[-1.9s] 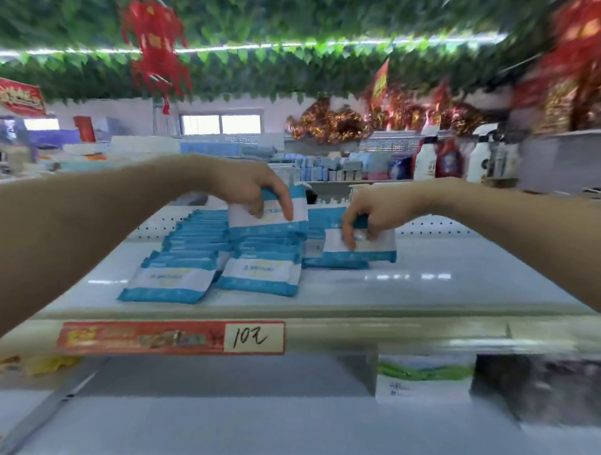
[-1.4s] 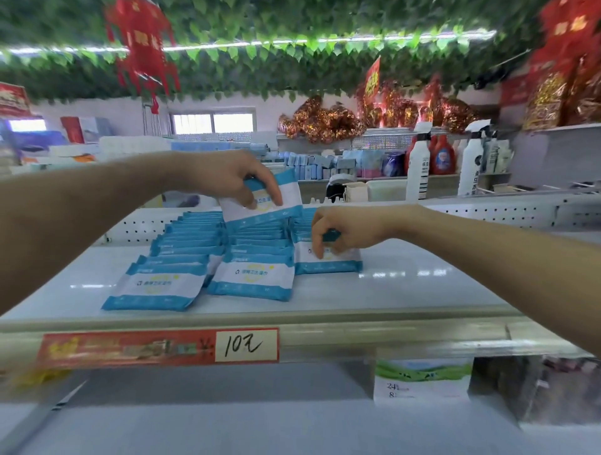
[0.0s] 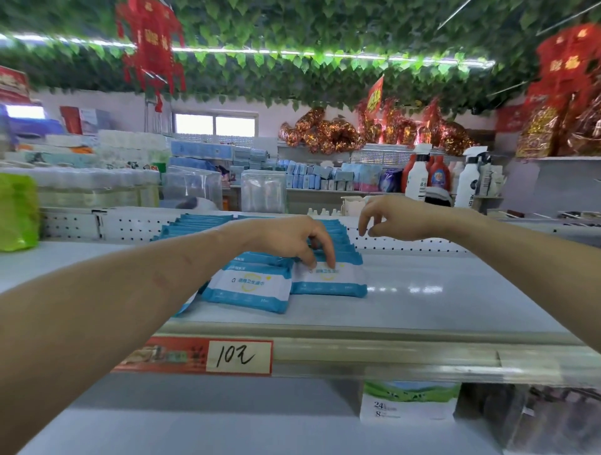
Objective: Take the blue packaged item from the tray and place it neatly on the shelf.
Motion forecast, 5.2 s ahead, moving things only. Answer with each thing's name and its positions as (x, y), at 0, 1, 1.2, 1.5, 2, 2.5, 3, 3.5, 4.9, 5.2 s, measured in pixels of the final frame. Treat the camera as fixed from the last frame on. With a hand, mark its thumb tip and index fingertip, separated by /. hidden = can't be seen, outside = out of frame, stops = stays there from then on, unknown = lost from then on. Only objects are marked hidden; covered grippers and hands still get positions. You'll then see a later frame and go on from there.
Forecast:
right hand: (367, 232)/(359, 235) outside outside outside outside outside outside outside outside outside

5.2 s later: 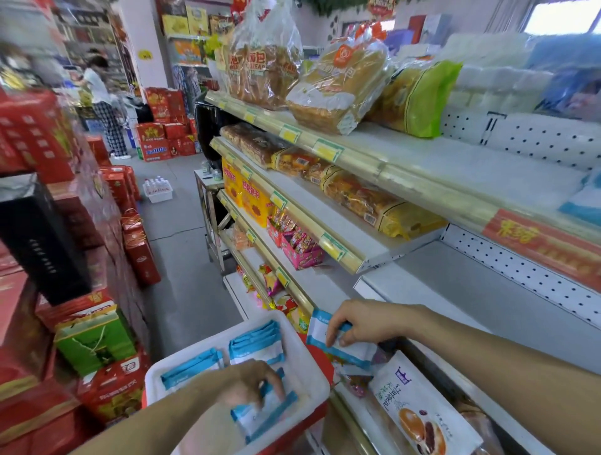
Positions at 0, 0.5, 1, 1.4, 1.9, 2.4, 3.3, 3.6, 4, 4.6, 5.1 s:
blue and white wipes pack: (341, 339) (378, 207) outside outside outside outside outside hidden hidden hidden hidden
blue and white wipes pack: (264, 407) (284, 210) (548, 97) outside outside outside hidden hidden hidden hidden hidden
left hand: (258, 406)/(285, 399) (273, 209)/(297, 218) (508, 94)/(569, 106) outside outside outside outside outside unknown
right hand: (338, 341)/(325, 341) (374, 213)/(356, 216) outside outside outside outside unknown

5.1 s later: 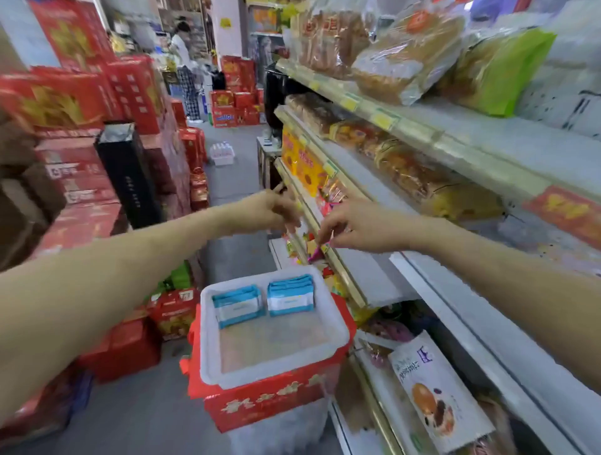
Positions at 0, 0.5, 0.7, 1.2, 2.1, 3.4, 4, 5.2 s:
blue and white wipes pack: (290, 301) (290, 301) (290, 301) (288, 304) (291, 313) (329, 236) outside outside
blue and white wipes pack: (239, 310) (239, 310) (239, 310) (244, 305) (250, 320) (267, 223) (445, 92) outside
left hand: (276, 225)/(295, 228) (226, 306)/(239, 302) (229, 306)/(241, 303) (232, 311)/(244, 307) (244, 324)/(249, 325) (267, 225)/(280, 226) (436, 95)/(459, 89) outside
right hand: (334, 243)/(322, 245) (296, 302)/(285, 302) (294, 302)/(284, 302) (298, 311)/(288, 316) (300, 314)/(286, 314) (344, 227)/(316, 229) outside/(580, 100) outside

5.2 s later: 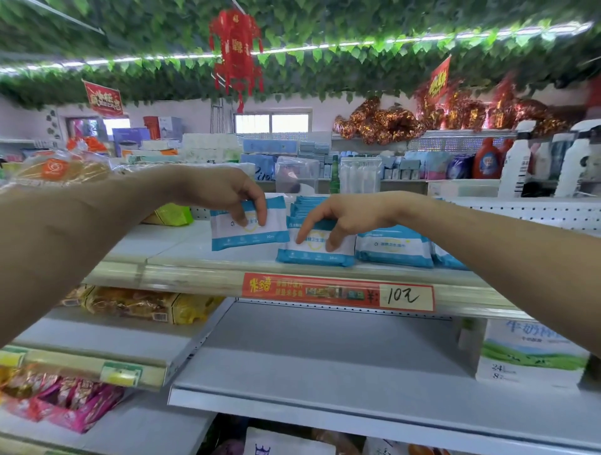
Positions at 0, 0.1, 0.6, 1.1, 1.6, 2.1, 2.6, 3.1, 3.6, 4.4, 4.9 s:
blue and white wipes pack: (317, 244) (317, 244) (321, 241) (320, 234) (326, 235) (340, 240) hidden hidden hidden hidden hidden
blue and white wipes pack: (249, 223) (252, 223) (249, 229) (249, 231) (272, 233) (297, 231) (322, 239) (321, 247) stops
left hand: (249, 222)/(263, 220) (251, 221)/(265, 220) (248, 227)/(263, 226) (249, 229)/(264, 226) (271, 229)/(284, 230) (296, 230)/(309, 230) (319, 235)/(333, 236) (253, 221)/(269, 215) outside outside outside
right hand: (327, 246)/(299, 238) (326, 250)/(298, 239) (326, 258)/(299, 242) (326, 251)/(301, 236) (325, 249)/(304, 223) (345, 231)/(322, 204) (362, 215)/(346, 197) (304, 192)/(287, 185) (35, 450)/outside outside outside

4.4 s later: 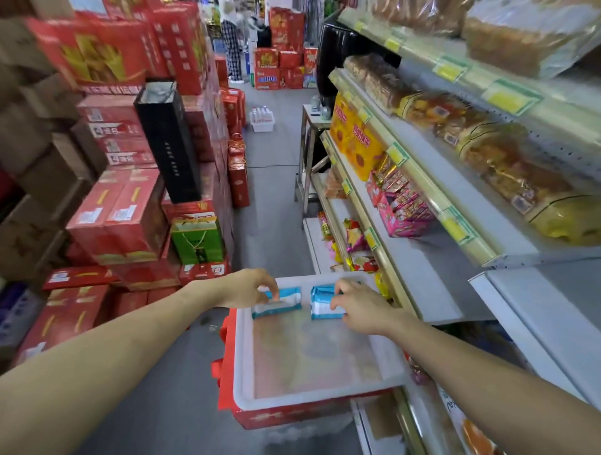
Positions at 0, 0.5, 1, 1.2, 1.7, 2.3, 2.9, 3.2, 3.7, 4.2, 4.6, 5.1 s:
blue and white wipes pack: (329, 306) (335, 318) (346, 310) (349, 313) (368, 295) outside hidden hidden hidden hidden hidden hidden
blue and white wipes pack: (277, 302) (281, 299) (289, 300) (292, 302) (297, 299) (467, 121) outside outside outside outside hidden hidden
left hand: (264, 298)/(277, 299) (267, 298)/(280, 299) (277, 310)/(286, 309) (277, 312)/(286, 313) (282, 292)/(308, 303) (452, 114)/(509, 135) unknown
right hand: (346, 314)/(333, 306) (353, 323)/(330, 323) (361, 310)/(336, 311) (362, 315)/(338, 313) (375, 301)/(355, 290) outside/(569, 158) unknown

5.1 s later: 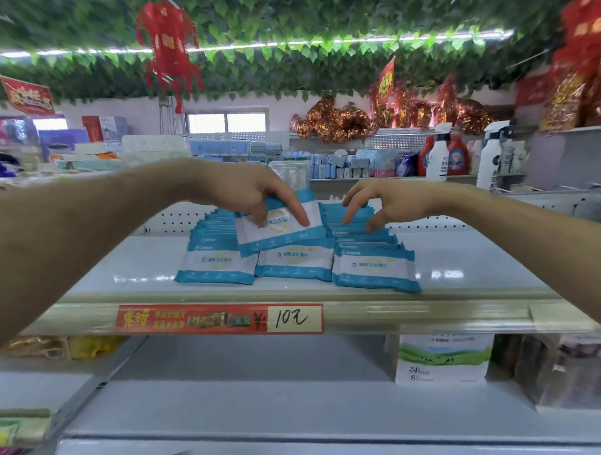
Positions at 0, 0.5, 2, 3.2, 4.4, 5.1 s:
blue and white wipes pack: (280, 222) (302, 259) hidden hidden hidden hidden
left hand: (266, 222)/(307, 219) (288, 257)/(326, 262) outside outside outside outside
right hand: (364, 232)/(345, 224) (396, 233)/(380, 229) outside outside outside outside

